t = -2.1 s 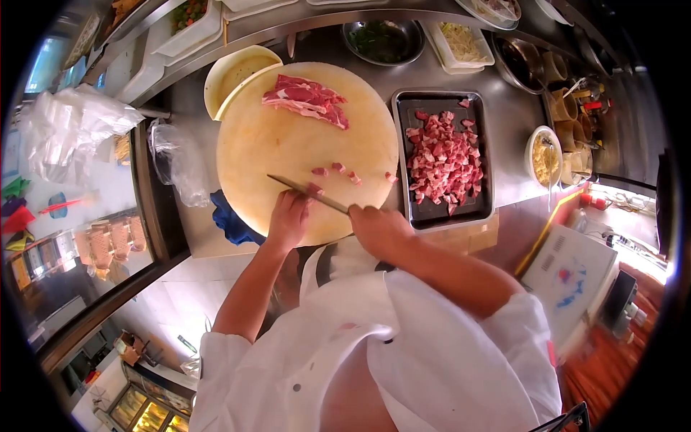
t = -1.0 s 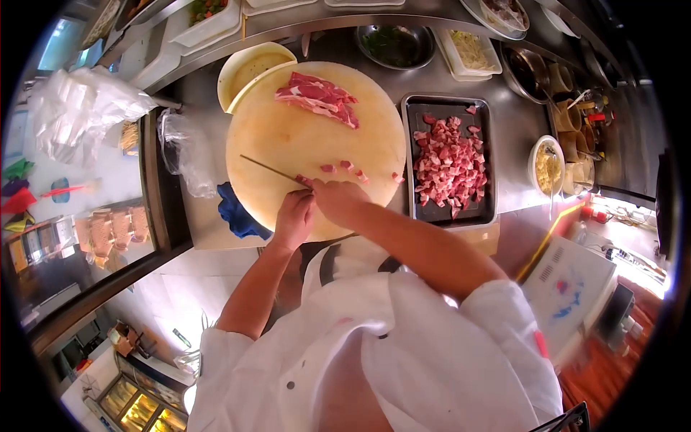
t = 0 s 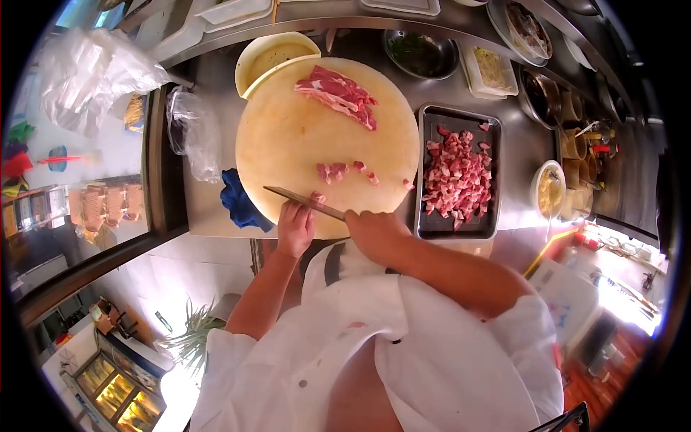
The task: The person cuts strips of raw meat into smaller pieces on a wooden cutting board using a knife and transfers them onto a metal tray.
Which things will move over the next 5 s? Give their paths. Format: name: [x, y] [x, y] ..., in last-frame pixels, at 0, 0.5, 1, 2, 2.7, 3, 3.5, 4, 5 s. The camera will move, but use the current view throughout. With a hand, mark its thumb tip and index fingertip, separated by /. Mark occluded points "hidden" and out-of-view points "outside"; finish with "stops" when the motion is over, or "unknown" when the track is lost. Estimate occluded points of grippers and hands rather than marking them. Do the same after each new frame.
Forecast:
cleaver: [314, 205] [292, 183] [292, 198] [305, 196] [302, 175] [303, 201] [304, 197] [297, 203] [302, 200]
short strip of raw meat: [315, 199] [310, 194] [308, 203] [309, 196] [306, 203] [305, 204] [305, 208] [305, 202] [304, 215]
left hand: [310, 211]/[317, 200] [310, 211]/[314, 203] [307, 212]/[311, 206] [310, 208]/[311, 198] [306, 219]/[308, 210] [304, 218]/[307, 211] [305, 216]/[305, 206] [303, 213]/[306, 205] [306, 224]/[298, 219]
right hand: [362, 233]/[358, 222] [332, 207]/[329, 197] [332, 227]/[330, 216] [348, 219]/[350, 212] [334, 195]/[341, 191] [336, 226]/[342, 222] [334, 217]/[339, 214] [336, 227]/[339, 223] [332, 224]/[338, 223]

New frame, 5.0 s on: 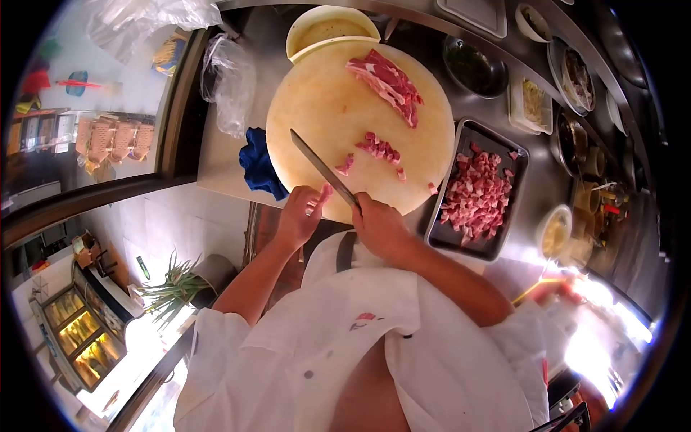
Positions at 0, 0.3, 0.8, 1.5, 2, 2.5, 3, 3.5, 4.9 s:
cleaver: [330, 176] [324, 186] [312, 178] [367, 139] [467, 192] [504, 225] [510, 234] [536, 256] [465, 204]
handful of diced meat: [378, 149] [378, 149] [378, 149] [378, 149] [392, 153] [447, 183] [409, 162] [505, 174] hidden
left hand: [325, 201]/[318, 195] [326, 202]/[326, 195] [324, 199]/[328, 190] [330, 186]/[325, 171] [375, 187]/[359, 143] [439, 197]/[448, 182] [396, 166]/[402, 160] [497, 142]/[487, 148] [372, 72]/[362, 69]
right hand: [355, 208]/[361, 208] [347, 221]/[356, 217] [337, 222]/[343, 212] [394, 179]/[395, 171] [470, 225]/[466, 228] [495, 252]/[491, 257] [500, 261]/[495, 265] [522, 274]/[516, 276] [467, 242]/[464, 247]

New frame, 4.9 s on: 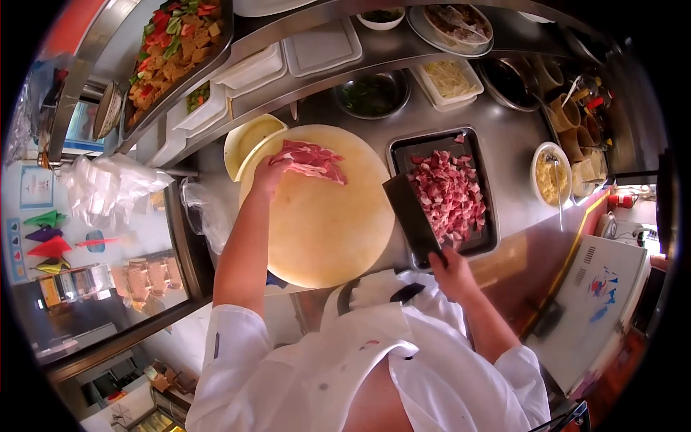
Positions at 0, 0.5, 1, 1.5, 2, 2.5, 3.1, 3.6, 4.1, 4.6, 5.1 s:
cleaver: [415, 225] [405, 230] [377, 230] [332, 234] [357, 223] [366, 234] [338, 242] [309, 246] [306, 243] [295, 241] [305, 244]
slice of raw marbled meat: [294, 153] [257, 217] [303, 247] [303, 246] [302, 243] [305, 242] [305, 244] [306, 243] [307, 242] [300, 243] [306, 243]
left hand: [290, 160]/[285, 160] [263, 218]/[255, 217] [308, 259]/[302, 247] [308, 254]/[303, 247] [325, 255]/[322, 244] [330, 258]/[330, 249] [316, 256]/[312, 247] [312, 252]/[308, 244] stops
right hand: [432, 257]/[436, 260] [423, 257]/[423, 254] [401, 255]/[406, 251] [362, 255]/[366, 248] [379, 246]/[386, 242] [392, 258]/[399, 256] [367, 260]/[373, 255] [340, 258]/[346, 253] [338, 253]/[345, 249] [328, 250]/[331, 244] [344, 257]/[342, 250]

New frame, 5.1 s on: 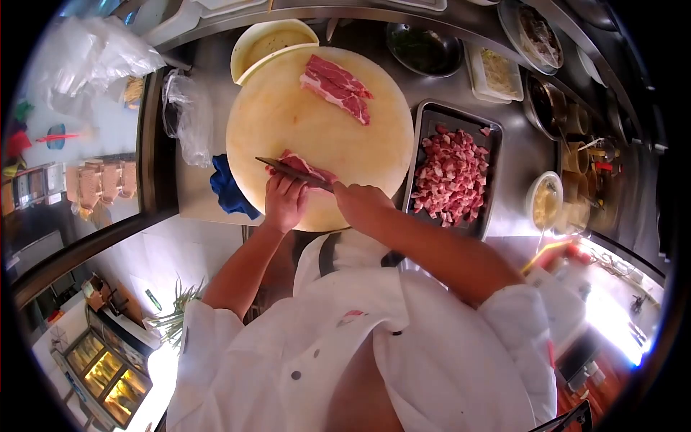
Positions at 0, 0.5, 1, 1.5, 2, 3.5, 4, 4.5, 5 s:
cleaver: [303, 176] [301, 176] [370, 167] [371, 170] [337, 175] [329, 180] [326, 166] [312, 180] [307, 186]
slice of raw marbled meat: [302, 175] [299, 176] [303, 184] [300, 183] [300, 179] [296, 181] [294, 183] [292, 188] [290, 190]
long strip of raw meat: hidden hidden [328, 133] [352, 124] [352, 132] stops
left hand: [305, 187]/[305, 179] [307, 190]/[305, 179] [294, 189]/[287, 178] [289, 191]/[282, 180] [292, 193]/[299, 181] [307, 186]/[313, 169] [304, 186]/[308, 175] [302, 187]/[302, 179] [297, 191]/[298, 181]
right hand: [345, 203]/[344, 195] [341, 202]/[340, 194] [396, 197]/[401, 196] [396, 203]/[401, 204] [369, 203]/[375, 202] [376, 204]/[375, 198] [363, 187]/[366, 185] [356, 207]/[353, 198] [356, 212]/[351, 202]

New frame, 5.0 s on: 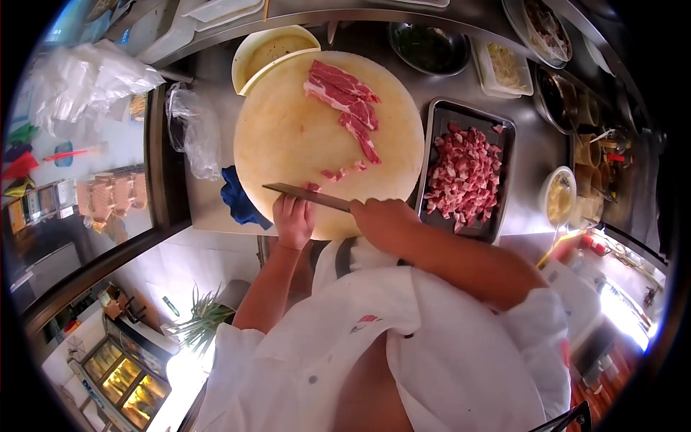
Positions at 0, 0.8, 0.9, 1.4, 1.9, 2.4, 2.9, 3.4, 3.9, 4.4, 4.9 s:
cleaver: [317, 198] [318, 205] [319, 206] [294, 192] [268, 179] [295, 203] [281, 197] [311, 166] [309, 196] [325, 174] [315, 202]
slice of raw marbled meat: [301, 201] [298, 203] [298, 201] [300, 201] [292, 195] [290, 202] [290, 201] [298, 206] [269, 212] [308, 197] [311, 194]
left hand: [309, 201]/[309, 191] [304, 203]/[307, 192] [305, 203]/[308, 192] [300, 207]/[301, 199] [300, 207]/[300, 201] [296, 211]/[295, 207] [294, 211]/[293, 206] [307, 203]/[296, 196] [274, 215]/[269, 210] [308, 207]/[303, 197] [312, 204]/[317, 194]
right hand: [368, 222]/[363, 211] [364, 237]/[362, 225] [362, 240]/[361, 229] [340, 221]/[338, 209] [306, 206]/[307, 197] [338, 232]/[339, 221] [317, 224]/[320, 217] [342, 190]/[346, 182] [336, 222]/[342, 217] [356, 199]/[365, 198] [355, 230]/[361, 224]

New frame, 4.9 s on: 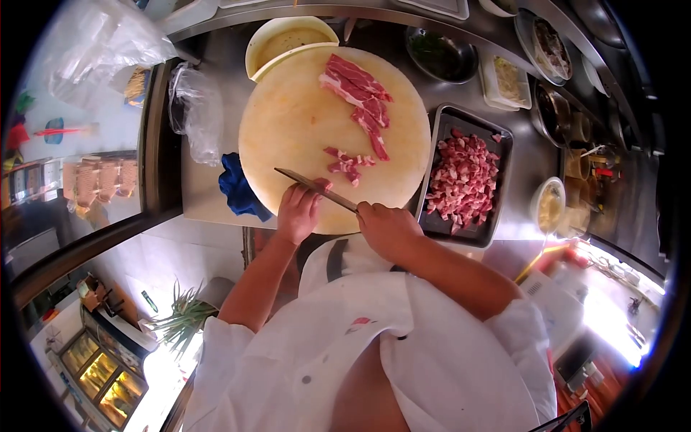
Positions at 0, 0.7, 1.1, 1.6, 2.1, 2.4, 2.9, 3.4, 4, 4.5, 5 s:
cleaver: [325, 192] [324, 160] [332, 174] [304, 148] [326, 197] [333, 190] [338, 192] [323, 192] [369, 151] [465, 188] [528, 224]
handful of diced meat: [348, 164] [348, 164] [348, 164] [348, 164] [348, 164] [348, 164] [348, 164] [348, 164] [348, 164] [378, 164] [478, 178]
left hand: [319, 195]/[327, 185] [313, 198]/[314, 191] [319, 196]/[322, 189] [318, 198]/[323, 193] [318, 198]/[320, 192] [317, 196]/[321, 190] [324, 209]/[326, 200] [327, 206]/[330, 198] [328, 190]/[317, 176] [373, 175]/[373, 151] [455, 156]/[460, 162]
right hand: [365, 222]/[370, 217] [358, 187]/[362, 184] [363, 204]/[369, 202] [334, 177]/[340, 173] [359, 229]/[365, 227] [367, 216]/[373, 216] [371, 221]/[377, 220] [360, 224]/[361, 216] [395, 192]/[399, 190] [467, 220]/[465, 222] [516, 247]/[509, 252]

